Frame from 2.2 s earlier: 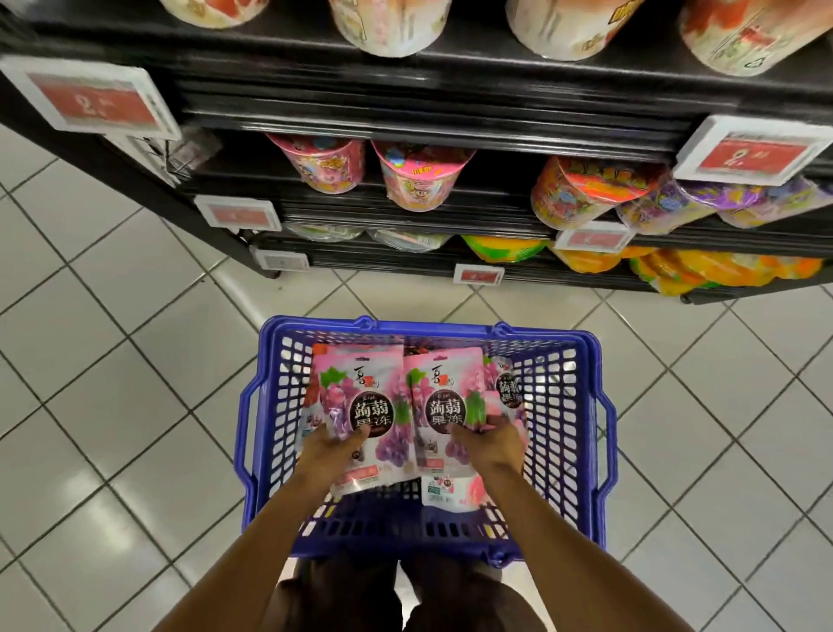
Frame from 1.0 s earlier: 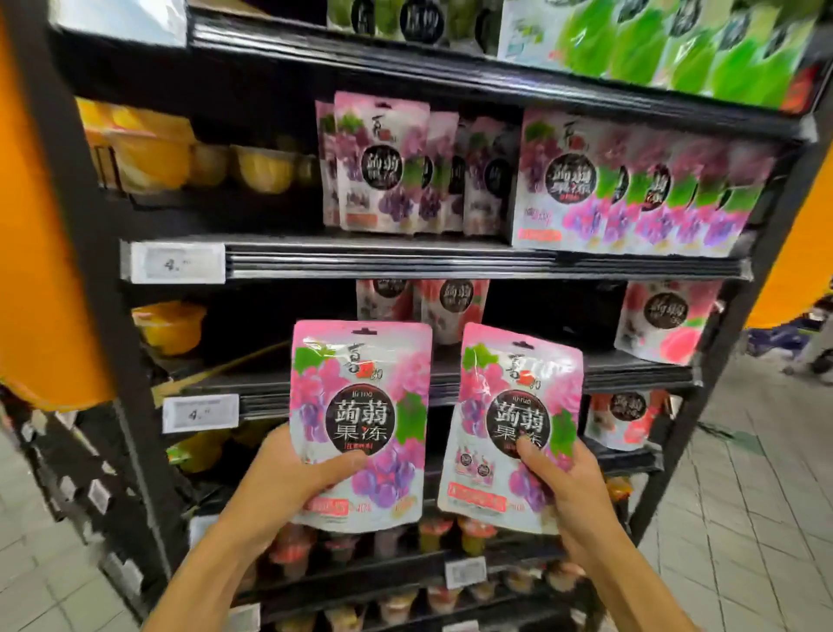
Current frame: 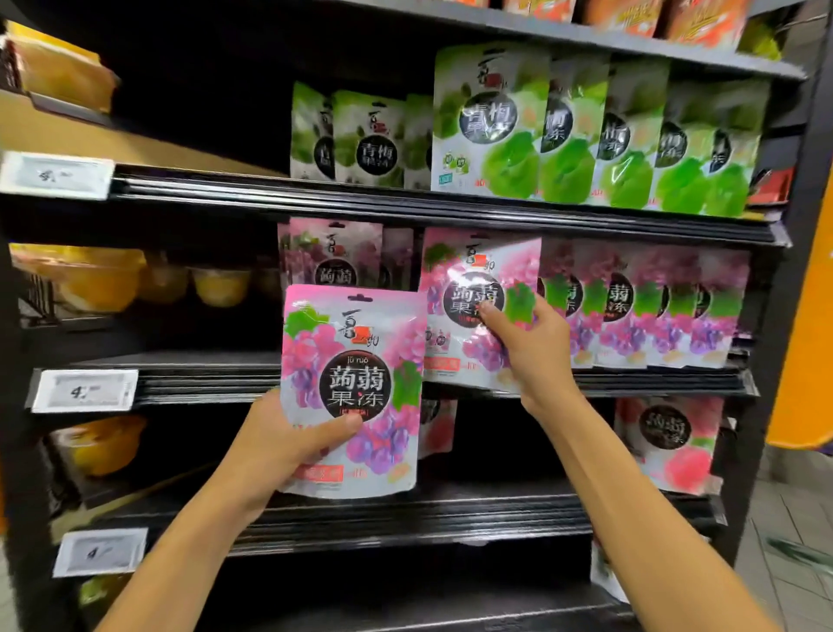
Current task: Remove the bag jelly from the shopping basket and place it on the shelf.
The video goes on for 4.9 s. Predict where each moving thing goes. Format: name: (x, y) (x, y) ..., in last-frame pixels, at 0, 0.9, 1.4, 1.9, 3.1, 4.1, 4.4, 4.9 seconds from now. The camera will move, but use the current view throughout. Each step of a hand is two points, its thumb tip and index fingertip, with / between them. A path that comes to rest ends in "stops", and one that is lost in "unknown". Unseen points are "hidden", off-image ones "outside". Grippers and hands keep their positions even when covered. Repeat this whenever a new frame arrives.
grape jelly pouch: (478, 309) (455, 297) (444, 293) (450, 295) (483, 285) stops
grape jelly pouch: (351, 391) (349, 396) (353, 392) (360, 394) (398, 296) stops
left hand: (358, 428)/(349, 398) (362, 430)/(351, 389) (365, 424)/(354, 387) (372, 428)/(360, 387) (388, 354)/(395, 323) (410, 384)/(417, 347) (406, 389)/(413, 356) (349, 465)/(368, 461)
right hand: (481, 305)/(489, 296) (478, 344)/(499, 317) (468, 342)/(488, 313) (487, 342)/(499, 335) (408, 315)/(412, 309) (443, 336)/(452, 322) (442, 338)/(452, 323) (432, 407)/(439, 398)

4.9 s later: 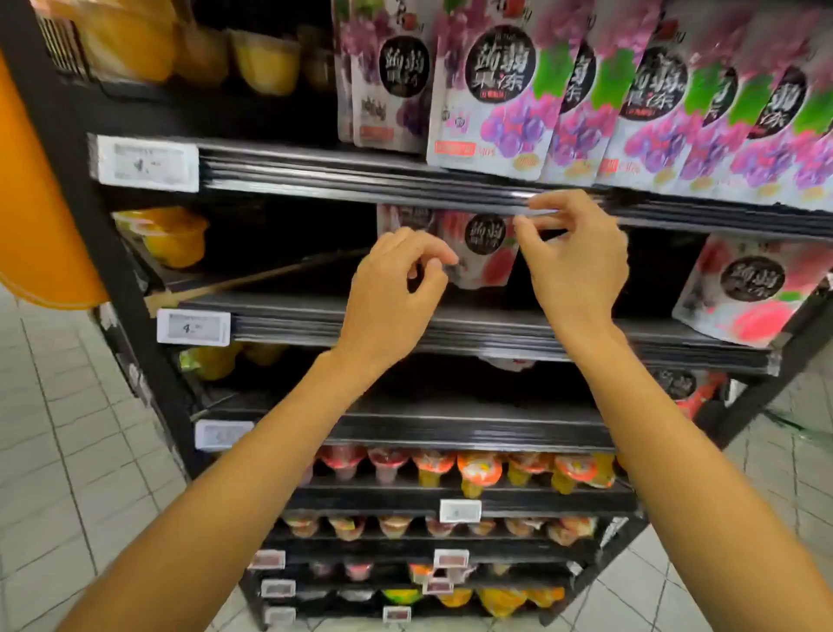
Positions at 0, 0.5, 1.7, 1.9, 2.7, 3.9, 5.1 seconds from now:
pink peach jelly pouch: hidden outside outside outside (431, 568) (674, 406) (766, 281)
pink peach jelly pouch: hidden hidden outside outside (337, 567) (488, 369) (648, 313)
left hand: (430, 262)/(450, 261) (333, 605)/(342, 608) outside outside (336, 598)/(331, 584) (495, 414)/(484, 377) (661, 339)/(629, 310)
right hand: (525, 211)/(533, 203) (423, 599)/(424, 620) outside outside (432, 608)/(428, 592) (646, 439)/(654, 419) (718, 294)/(743, 311)

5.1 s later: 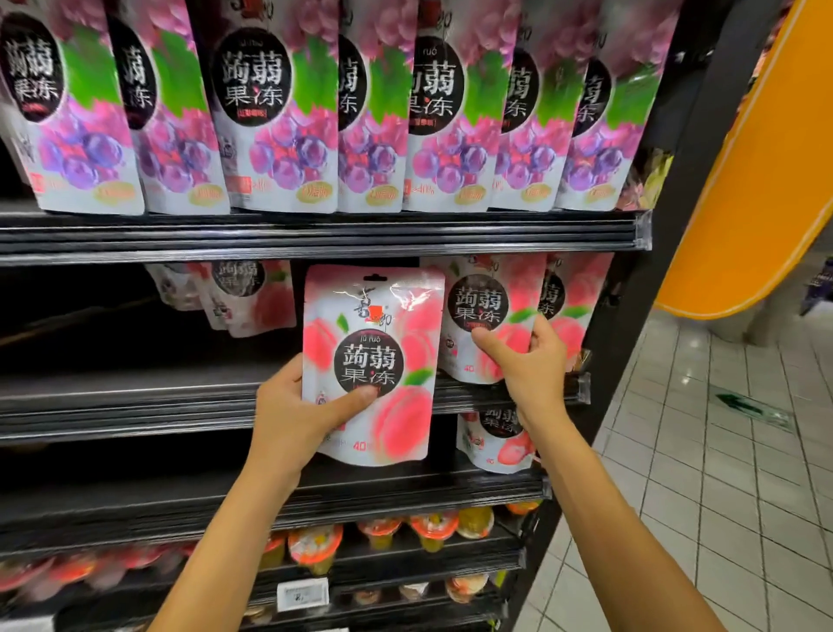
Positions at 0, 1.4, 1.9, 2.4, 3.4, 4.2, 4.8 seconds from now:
pink peach jelly pouch: (484, 313) (487, 310) (500, 302) stops
pink peach jelly pouch: (371, 365) (381, 366) (396, 355) (407, 315) (421, 316) hidden hidden
left hand: (378, 398)/(354, 361) (381, 395)/(362, 363) (394, 375)/(378, 354) (398, 376)/(394, 324) (413, 395)/(417, 356) outside outside
right hand: (473, 326)/(510, 343) (495, 349)/(516, 325) (423, 386)/(428, 361) (432, 326)/(438, 303) (468, 348)/(473, 337) outside outside

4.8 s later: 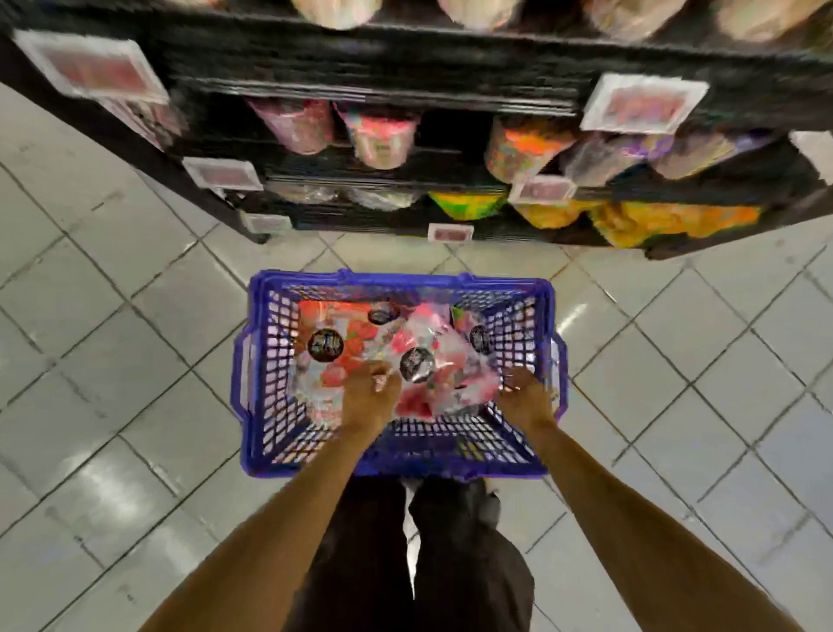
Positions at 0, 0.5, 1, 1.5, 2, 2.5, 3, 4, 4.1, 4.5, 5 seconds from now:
pink peach jelly pouch: hidden (452, 400) (445, 354) (468, 361) hidden hidden hidden hidden hidden hidden hidden
pink peach jelly pouch: (423, 362) (416, 361) (376, 354) (373, 350) outside hidden hidden hidden hidden hidden hidden
left hand: (392, 380)/(390, 377) (412, 370)/(376, 341) (374, 353)/(352, 351) (378, 371)/(362, 358) (407, 239)/(357, 85) unknown
right hand: (494, 394)/(499, 376) (478, 394)/(468, 385) (467, 332)/(466, 341) (455, 385)/(468, 388) outside unknown

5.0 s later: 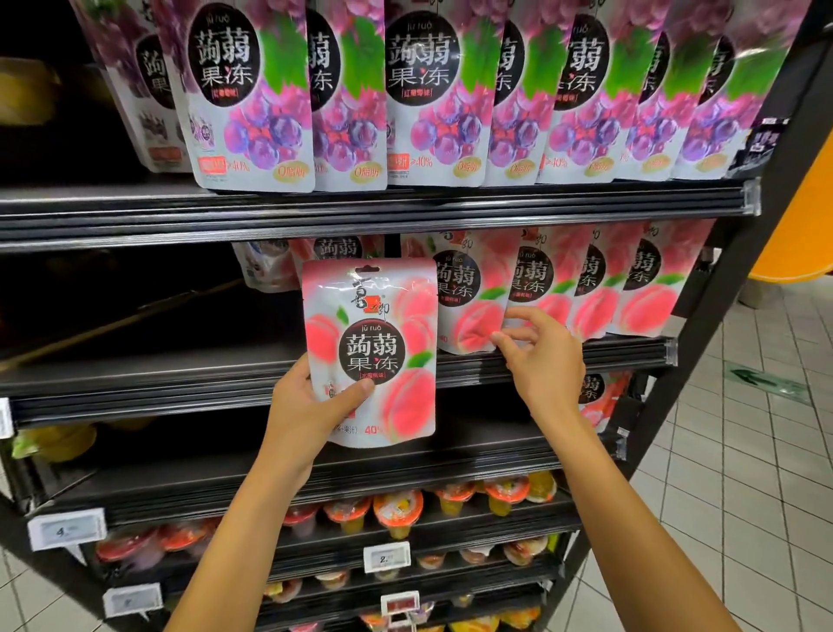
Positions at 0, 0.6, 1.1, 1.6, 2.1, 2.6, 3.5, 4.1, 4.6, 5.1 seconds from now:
pink peach jelly pouch: (371, 352) (382, 334) (397, 299) (400, 294) (390, 293) (393, 293) hidden hidden hidden hidden
left hand: (371, 384)/(356, 353) (381, 364)/(368, 340) (381, 351)/(357, 310) (394, 368)/(396, 328) (392, 374)/(390, 332) (384, 379)/(387, 347) outside outside outside outside
right hand: (492, 329)/(502, 311) (435, 350)/(436, 340) (418, 314)/(417, 311) (444, 335)/(443, 321) (431, 333)/(430, 322) (439, 333)/(441, 318) outside outside outside outside

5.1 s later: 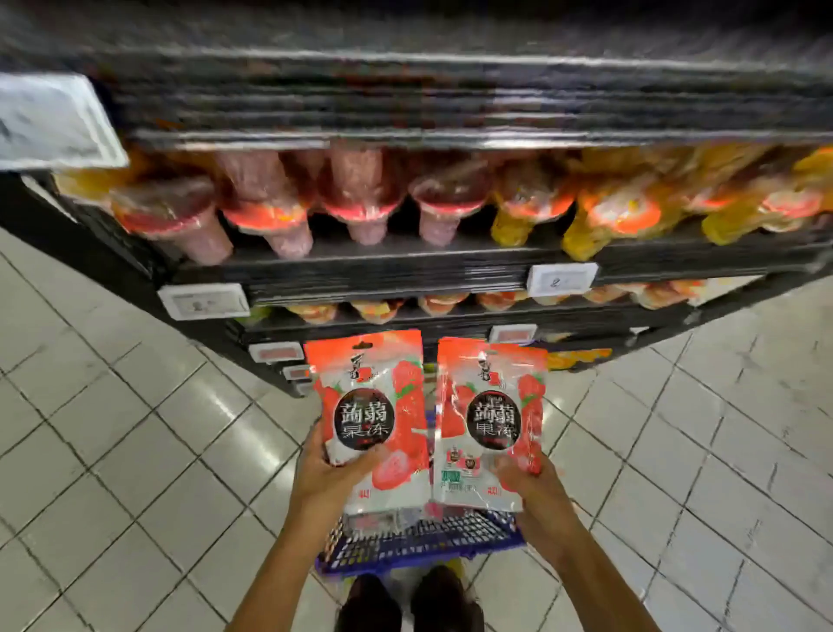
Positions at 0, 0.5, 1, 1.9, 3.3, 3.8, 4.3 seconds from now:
red strawberry jelly pouch: (489, 424) outside outside outside outside stops
red strawberry jelly pouch: (370, 420) (448, 276) (798, 161) outside outside outside outside
left hand: (386, 452)/(360, 413) (444, 325)/(405, 240) outside/(748, 150) outside outside outside outside
right hand: (486, 468)/(484, 440) (761, 399)/(798, 420) outside outside outside outside outside

